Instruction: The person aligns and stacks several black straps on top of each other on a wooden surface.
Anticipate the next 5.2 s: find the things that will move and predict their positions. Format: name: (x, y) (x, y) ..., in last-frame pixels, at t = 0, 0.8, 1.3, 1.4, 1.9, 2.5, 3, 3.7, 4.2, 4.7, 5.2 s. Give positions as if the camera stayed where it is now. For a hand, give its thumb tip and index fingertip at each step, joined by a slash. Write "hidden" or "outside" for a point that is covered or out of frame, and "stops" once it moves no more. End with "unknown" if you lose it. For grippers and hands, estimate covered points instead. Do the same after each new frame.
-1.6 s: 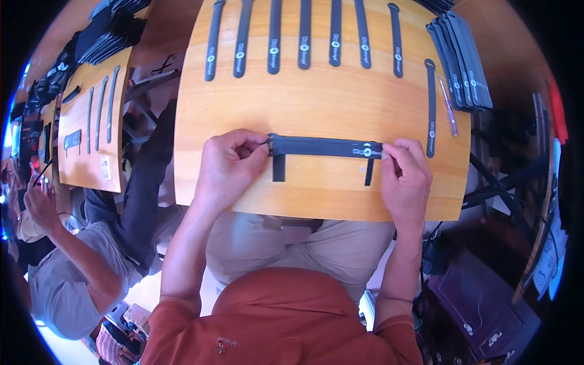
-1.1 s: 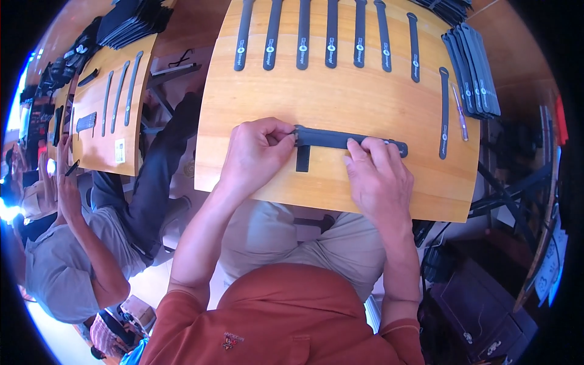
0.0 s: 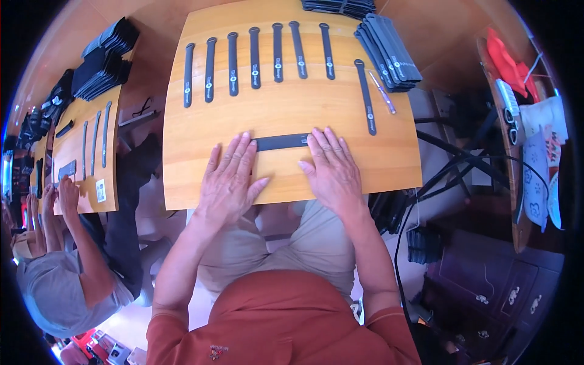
black strap with white logo: (366, 96) (367, 116) (377, 161) (377, 171) (320, 248) (300, 192) (290, 153) (284, 147) (283, 148) (283, 148) (285, 153)
left hand: (266, 180)/(251, 142) (255, 176)/(238, 142) (249, 175)/(235, 144) (252, 182)/(239, 151) (284, 222)/(293, 212) (251, 200)/(254, 195) (238, 158)/(240, 158) stops
right hand: (299, 166)/(307, 138) (355, 173)/(366, 156) (376, 202)/(376, 194) (384, 209)/(385, 204) (356, 262)/(362, 258) (351, 191)/(350, 181) (341, 152)/(340, 145) (339, 141)/(337, 137) (337, 143)/(337, 138) stops

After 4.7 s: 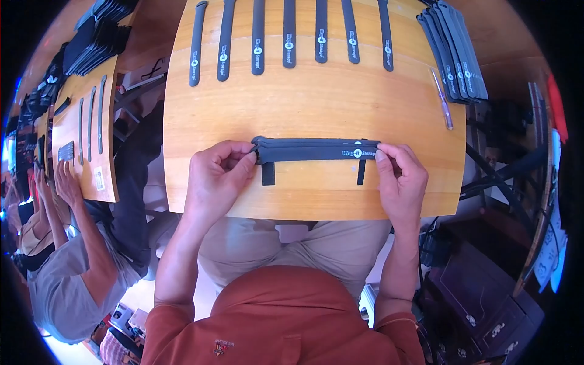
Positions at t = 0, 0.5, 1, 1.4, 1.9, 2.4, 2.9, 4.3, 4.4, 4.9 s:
black strap with white logo: (317, 153) (317, 154) (317, 154) (317, 151) (324, 150) (305, 148) (383, 139) (338, 255) (330, 245) (320, 197)
right hand: (380, 154)/(381, 148) (381, 154)/(381, 150) (378, 158)/(379, 154) (369, 153)/(375, 145) (342, 167)/(347, 147) (307, 157)/(311, 160) (423, 150)/(418, 160) (348, 276)/(356, 268) (348, 254)/(350, 237) (362, 204)/(360, 194)

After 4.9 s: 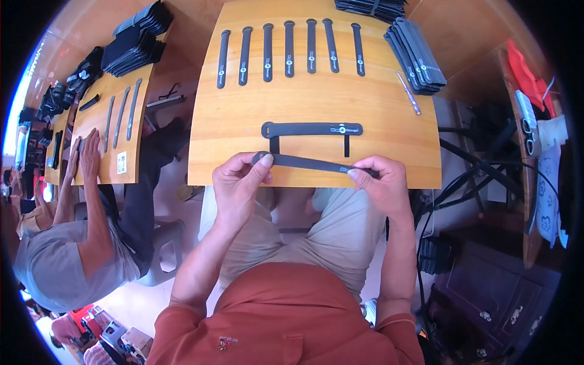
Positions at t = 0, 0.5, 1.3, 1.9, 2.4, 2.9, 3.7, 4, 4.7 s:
black strap with white logo: (315, 164) (313, 136) stops
left hand: (264, 158)/(268, 157) (263, 141)/(266, 140) (263, 142)/(264, 141) (264, 146)/(265, 142) stops
right hand: (351, 172)/(348, 167) (361, 143)/(356, 137) (366, 138)/(362, 133) stops

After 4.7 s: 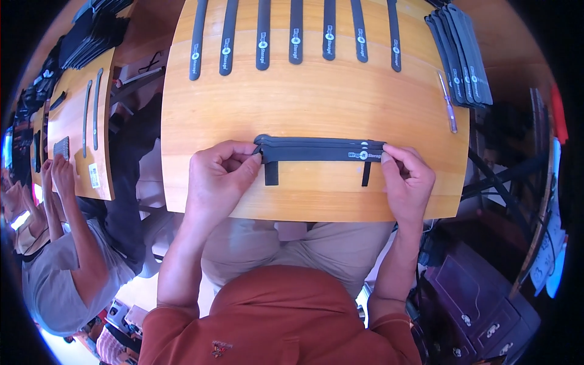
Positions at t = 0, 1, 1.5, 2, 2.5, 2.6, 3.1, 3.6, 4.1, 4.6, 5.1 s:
black strap with white logo: (394, 33) (394, 33) (394, 33) (394, 33) (394, 33) (394, 33) (394, 33) (397, 30) (412, 28) (317, 320) (328, 230)
left hand: (257, 158)/(257, 155) (256, 156)/(257, 151) (259, 156)/(257, 149) (260, 153)/(252, 147) (300, 179)/(295, 139) (301, 183)/(294, 142) (285, 185)/(273, 141) (277, 191)/(262, 146) (274, 190)/(265, 152) (295, 247)/(303, 242) (270, 220)/(264, 217)
right hand: (385, 157)/(385, 149) (386, 156)/(386, 147) (387, 156)/(386, 146) (388, 155)/(385, 147) (335, 162)/(337, 138) (316, 169)/(320, 141) (348, 169)/(369, 134) (390, 55)/(401, 53) (423, 67)/(425, 67) (332, 345)/(331, 341) (394, 221)/(392, 206)

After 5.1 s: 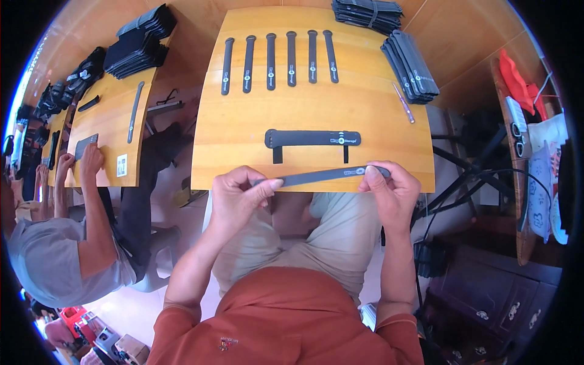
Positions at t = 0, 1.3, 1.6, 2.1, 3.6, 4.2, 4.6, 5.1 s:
black strap with white logo: (319, 175) (313, 144) stops
left hand: (277, 182)/(272, 184) (266, 149)/(266, 148) (265, 148)/(266, 148) (265, 148)/(266, 149) stops
right hand: (368, 171)/(365, 164) (362, 145)/(361, 141) (361, 145)/(360, 141) stops

